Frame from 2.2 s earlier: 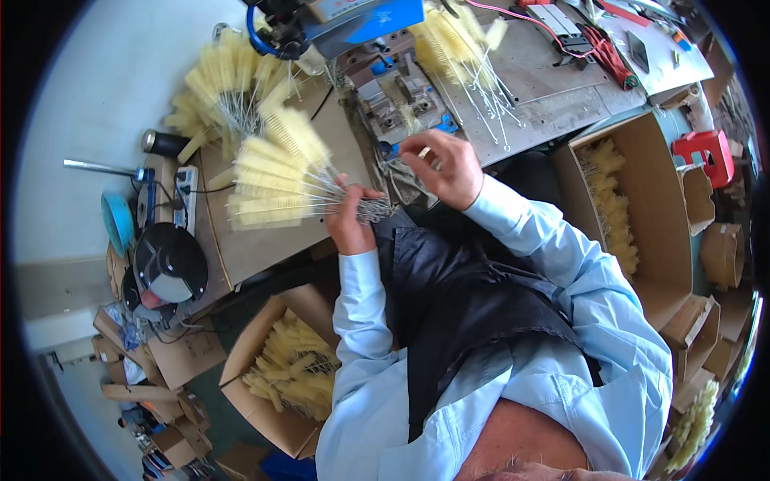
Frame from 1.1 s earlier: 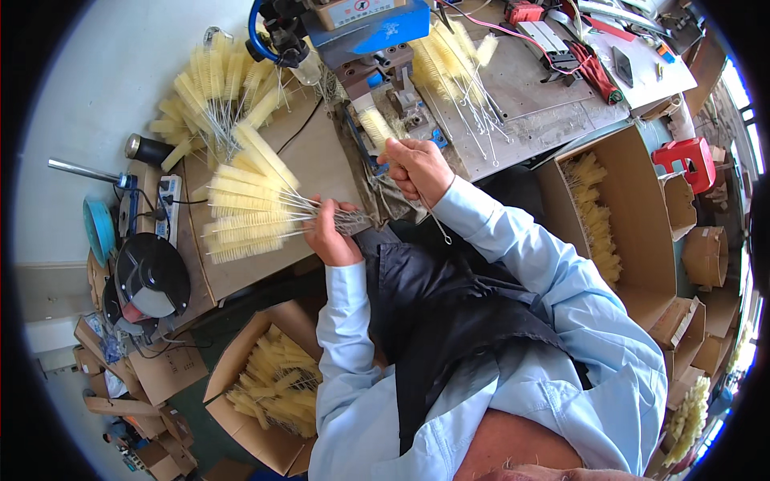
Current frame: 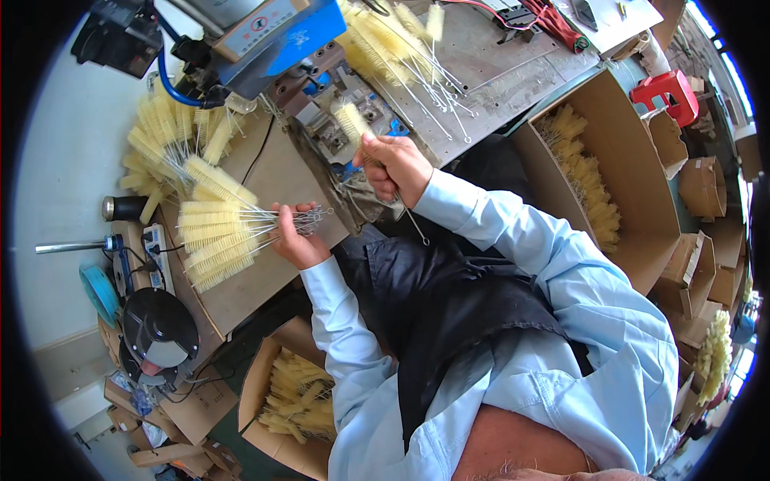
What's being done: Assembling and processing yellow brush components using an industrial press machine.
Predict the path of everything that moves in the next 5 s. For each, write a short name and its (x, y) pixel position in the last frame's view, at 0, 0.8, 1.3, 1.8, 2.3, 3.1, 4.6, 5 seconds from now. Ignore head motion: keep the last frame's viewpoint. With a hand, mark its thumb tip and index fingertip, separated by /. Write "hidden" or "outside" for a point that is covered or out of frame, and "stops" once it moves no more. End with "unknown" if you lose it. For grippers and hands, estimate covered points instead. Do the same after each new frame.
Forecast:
bunch of yellow wire-handled brushes: (231, 224) (229, 226) (229, 228) (228, 228) (228, 229) (245, 200) (236, 216) (234, 216)
yellow wire-handled brush: (357, 130) (368, 118) (364, 118) (367, 115) (389, 80) hidden hidden hidden
yellow wire-handled brush: hidden hidden hidden hidden hidden (256, 151) (301, 131) (299, 144)
left hand: (283, 209)/(279, 202) (281, 209)/(282, 204) (281, 209)/(282, 205) (280, 210)/(277, 202) (283, 206)/(279, 206) (330, 202)/(291, 184) (285, 205)/(285, 196) (286, 206)/(288, 195)
right hand: (363, 135)/(358, 165) (370, 120)/(372, 142) (369, 122)/(372, 146) (369, 120)/(374, 145) (392, 88)/(396, 111) (271, 193)/(282, 172) (310, 115)/(305, 153) (293, 152)/(288, 166)

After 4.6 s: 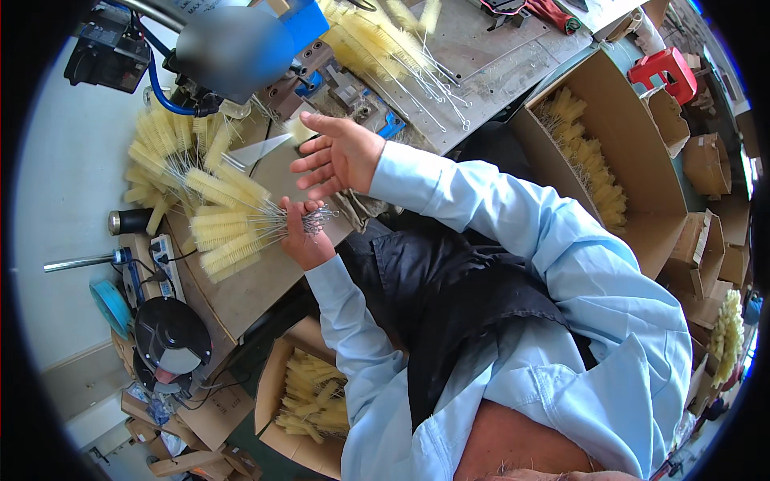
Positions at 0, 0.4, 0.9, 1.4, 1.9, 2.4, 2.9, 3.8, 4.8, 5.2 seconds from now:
bunch of yellow wire-handled brushes: (241, 219) (238, 219) (241, 218) (240, 220) (239, 218) (236, 218) (249, 199) (242, 210) (238, 219) (237, 211)
yellow wire-handled brush: (298, 130) (298, 143) (363, 131) (361, 114) (369, 104) hidden hidden hidden hidden hidden
yellow wire-handled brush: hidden hidden hidden hidden hidden hidden (257, 144) (360, 137) (311, 117) (306, 118)
left hand: (288, 205)/(288, 196) (289, 206)/(291, 194) (287, 208)/(287, 198) (287, 208)/(287, 197) (276, 214)/(283, 198) (296, 212)/(288, 196) (341, 204)/(316, 184) (308, 215)/(303, 200) (284, 218)/(284, 206) (282, 217)/(282, 207)
right hand: (306, 114)/(304, 152) (292, 151)/(288, 165) (370, 140)/(368, 153) (370, 122)/(367, 128) (380, 112)/(376, 123) (387, 41)/(392, 23) (260, 184)/(273, 165) (367, 141)/(358, 161) (337, 98)/(325, 142) (310, 108)/(295, 141)

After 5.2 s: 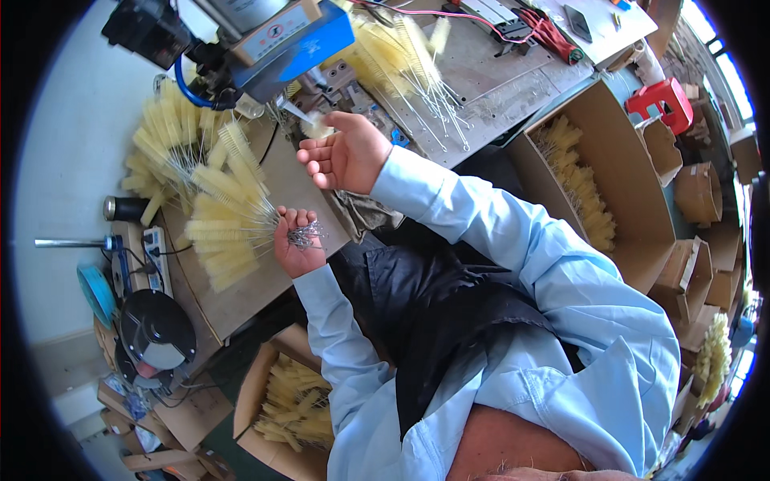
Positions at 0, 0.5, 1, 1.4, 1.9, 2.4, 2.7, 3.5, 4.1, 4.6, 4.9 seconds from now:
yellow wire-handled brush: (316, 126) (319, 167) (368, 126) (368, 122) (370, 122) (378, 67) (335, 123) (412, 59) (415, 47) hidden hidden
left hand: (281, 221)/(282, 211) (282, 221)/(284, 213) (277, 220)/(282, 211) (275, 220)/(282, 212) (269, 223)/(279, 214) (280, 220)/(289, 217) (285, 216)/(294, 217) (283, 218)/(291, 215) (283, 217)/(291, 215) (289, 221)/(288, 218) (309, 217)/(303, 212)
right hand: (321, 117)/(304, 147) (322, 164)/(323, 182) (377, 129)/(377, 147) (372, 125)/(374, 142) (377, 123)/(379, 142) (374, 95)/(385, 73) (328, 125)/(334, 122) (418, 48)/(420, 57) (426, 33)/(430, 31) (383, 88)/(380, 82) (259, 190)/(277, 175)

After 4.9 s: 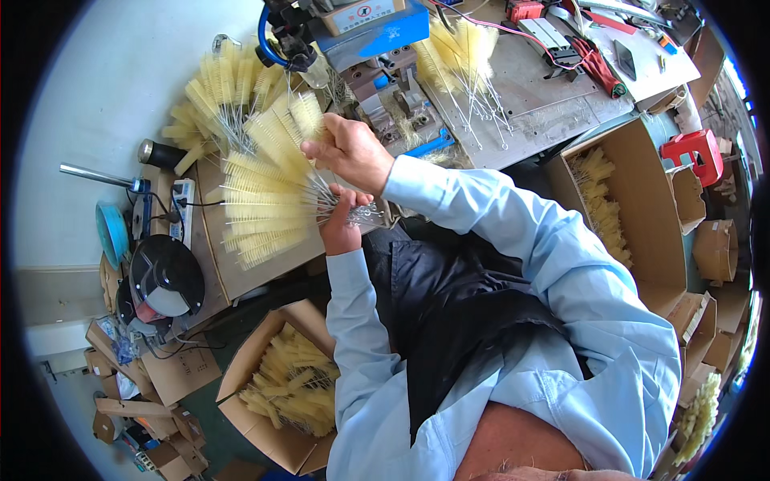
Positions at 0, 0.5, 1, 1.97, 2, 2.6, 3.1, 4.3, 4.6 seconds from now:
yellow wire-handled brush: (312, 124) (394, 136) (384, 130) (374, 151) (382, 154) (366, 184) (370, 188) (419, 118) (420, 115)
left hand: (346, 195)/(341, 189) (327, 193)/(331, 185) (327, 195)/(330, 187) (325, 194)/(329, 187) (325, 193)/(329, 186) (327, 190)/(331, 182) (331, 191)/(331, 183) (332, 194)/(330, 188) (325, 192)/(328, 184)
right hand: (306, 157)/(325, 148) (401, 134)/(387, 149) (385, 119)/(376, 142) (381, 153)/(380, 165) (390, 150)/(387, 162) (375, 203)/(383, 184) (380, 200)/(384, 203) (426, 120)/(421, 132) (426, 119)/(422, 132)

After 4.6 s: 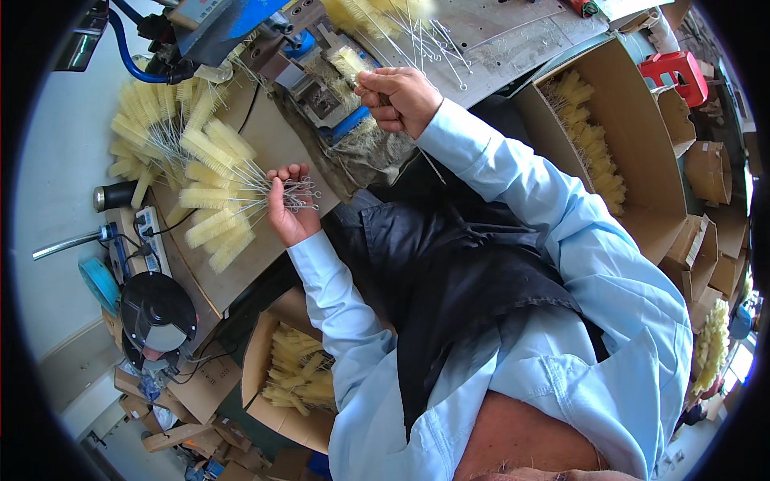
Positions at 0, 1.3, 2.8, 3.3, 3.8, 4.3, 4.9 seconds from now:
bunch of yellow wire-handled brushes: (229, 190) (274, 203) (256, 197) (249, 178) (275, 161) (287, 153) (218, 212)
yellow wire-handled brush: hidden (283, 124) (416, 31) (419, 22) (397, 33) (388, 26) (346, 109)
left hand: (274, 183)/(275, 172) (341, 213)/(343, 197) (332, 194)/(322, 173) (334, 180)/(322, 161) (355, 186)/(344, 165) (375, 194)/(362, 164) (272, 191)/(263, 182)
right hand: (363, 74)/(362, 89) (286, 155)/(298, 161) (425, 28)/(392, 49) (433, 10)/(410, 32) (409, 41)/(388, 53) (403, 22)/(390, 37) (357, 103)/(352, 127)

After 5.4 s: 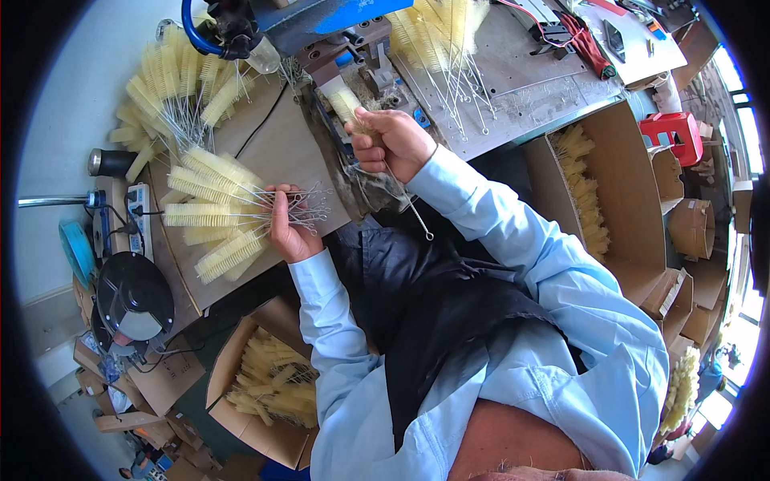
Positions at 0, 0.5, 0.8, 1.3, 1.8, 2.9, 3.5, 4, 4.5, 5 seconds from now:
bunch of yellow wire-handled brushes: (224, 212) (226, 212) (225, 210) (226, 209) (228, 207) (268, 194) (269, 189) (233, 205) (242, 187) (234, 209)
yellow wire-handled brush: (349, 111) (352, 114) (335, 133) (392, 100) (392, 99) hidden hidden hidden hidden hidden
yellow wire-handled brush: hidden hidden hidden hidden hidden (310, 142) (332, 141) (338, 206) (357, 163) (348, 113)
left hand: (278, 195)/(271, 186) (277, 196)/(271, 186) (275, 196)/(272, 186) (274, 196)/(270, 185) (273, 195)/(270, 183) (345, 210)/(340, 196) (335, 209)/(336, 213) (293, 199)/(289, 196) (310, 185)/(304, 187) (284, 194)/(288, 195)
right hand: (359, 109)/(352, 129) (361, 93)/(343, 124) (341, 127)/(330, 159) (402, 99)/(384, 131) (401, 96)/(387, 126) (326, 215)/(339, 193) (349, 158)/(354, 155) (378, 224)/(383, 214) (363, 171)/(364, 192) (353, 112)/(346, 137)

